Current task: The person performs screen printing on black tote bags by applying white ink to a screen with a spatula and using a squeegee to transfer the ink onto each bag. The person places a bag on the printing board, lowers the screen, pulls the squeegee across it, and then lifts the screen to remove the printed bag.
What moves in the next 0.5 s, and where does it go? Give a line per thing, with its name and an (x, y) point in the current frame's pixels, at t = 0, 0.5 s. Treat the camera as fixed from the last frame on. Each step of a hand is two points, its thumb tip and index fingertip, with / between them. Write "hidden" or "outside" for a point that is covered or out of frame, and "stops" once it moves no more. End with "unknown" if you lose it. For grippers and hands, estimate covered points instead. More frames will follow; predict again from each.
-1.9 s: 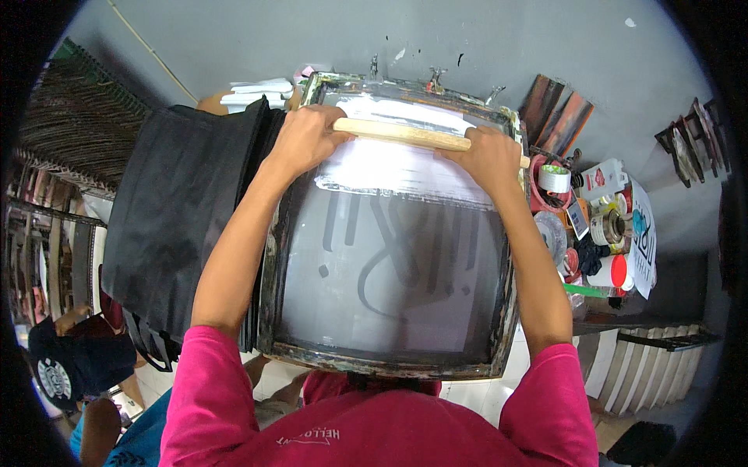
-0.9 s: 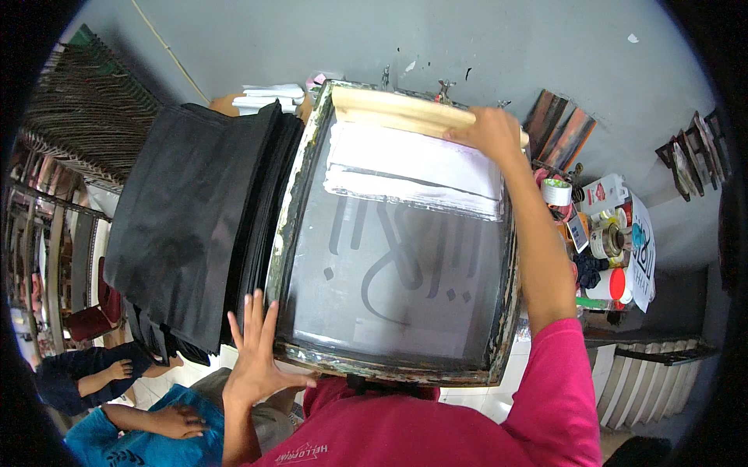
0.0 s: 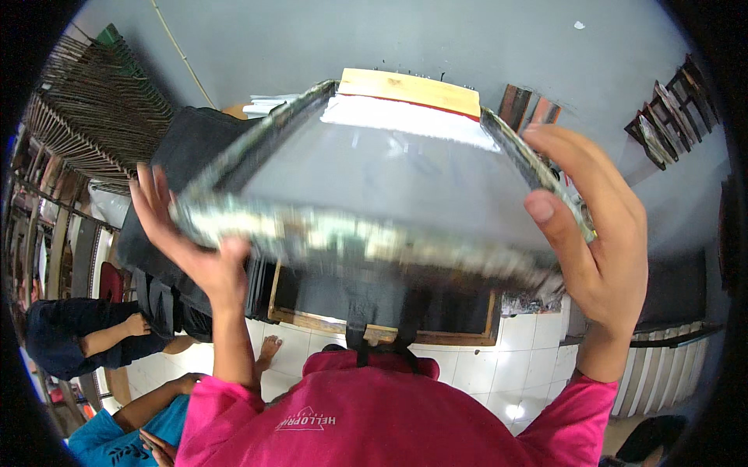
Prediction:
screen printing frame: (386, 175) (435, 44)
black tote bag: (380, 301) (397, 221)
left hand: (256, 234)/(135, 186) (312, 209)/(288, 196)
right hand: (534, 189)/(540, 137) outside

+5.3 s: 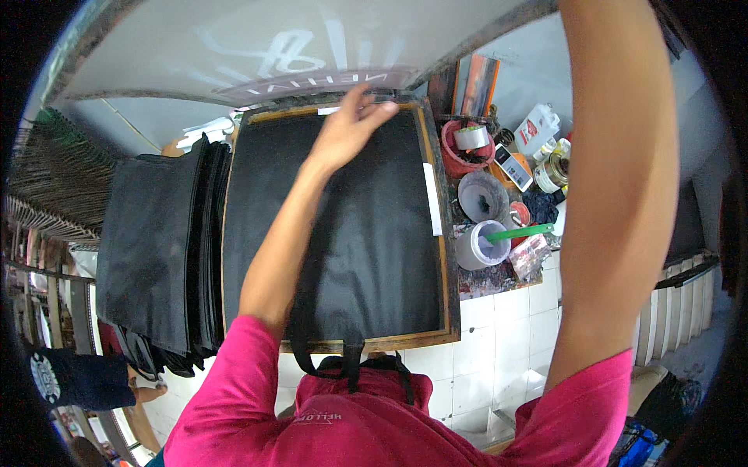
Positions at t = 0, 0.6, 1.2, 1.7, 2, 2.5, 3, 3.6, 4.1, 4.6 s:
wooden squeegee: hidden (315, 103) (316, 122) (318, 135) (323, 101) (323, 109) (313, 154) (317, 158) (320, 100) (279, 97)
screen printing frame: (298, 41) (322, 216) (322, 217) (313, 212) (306, 207) (306, 207) (306, 207) (306, 207) (322, 213) (305, 203)
left hand: (395, 107)/(364, 86) (277, 351)/(293, 350) (277, 341)/(295, 352) (248, 328)/(266, 357) (222, 228)/(230, 240) (275, 121)/(267, 113) (261, 165)/(256, 157) (236, 245)/(202, 201) (266, 350)/(212, 301) (241, 358)/(155, 325)
right hand: outside (353, 83)/(367, 60) (340, 134)/(350, 111) (341, 145)/(352, 119) (347, 110)/(355, 88) (343, 119)/(371, 101) (344, 158)/(369, 145) (356, 161)/(368, 145) (343, 106)/(359, 83) (349, 74)/(368, 32)

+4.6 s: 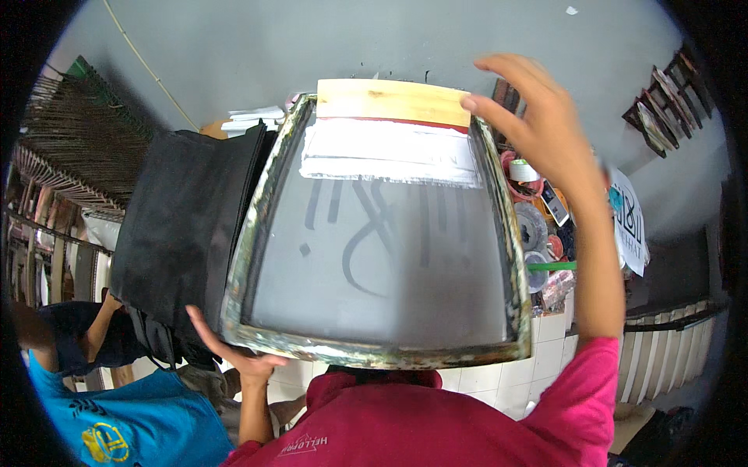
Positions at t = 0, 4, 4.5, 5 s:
screen printing frame: (383, 212) hidden hidden (438, 43)
black tote bag: (181, 219) (391, 240) (392, 239) (414, 241)
left hand: (291, 363)/(193, 317) (474, 182)/(435, 133) (473, 182)/(435, 133) (449, 106)/(433, 89)

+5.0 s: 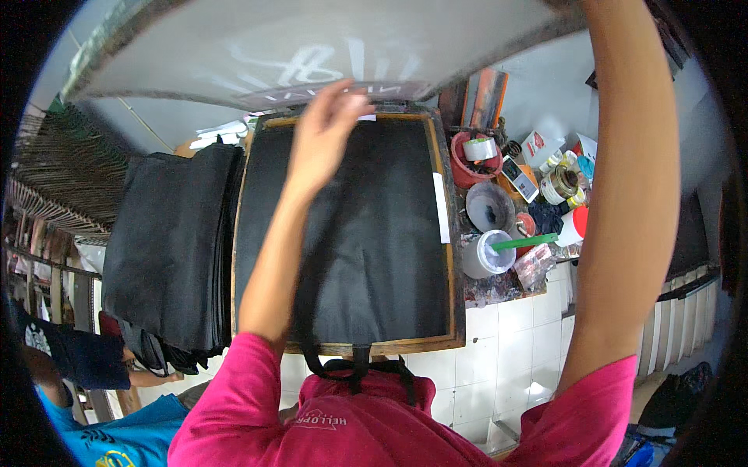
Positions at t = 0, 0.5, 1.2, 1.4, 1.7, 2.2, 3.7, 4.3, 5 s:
wooden squeegee: hidden (330, 107) (327, 153) (333, 166) (335, 126) (322, 110) (331, 118) (316, 104) hidden
screen printing frame: (321, 41) (332, 220) (330, 223) (333, 222) (330, 219) (314, 212) (314, 212) (317, 217) (312, 39)
left hand: (358, 96)/(352, 83) (279, 351)/(292, 353) (279, 340)/(296, 352) (280, 343)/(296, 357) (267, 336)/(279, 362) (267, 116)/(260, 102) (253, 316)/(214, 257) (263, 350)/(194, 316) (245, 216)/(226, 212)
right hand: outside (368, 100)/(382, 79) (354, 162)/(368, 142) (350, 173)/(362, 152) (348, 137)/(362, 114) (352, 118)/(371, 100) (355, 128)/(380, 112) (358, 84)/(377, 53) outside

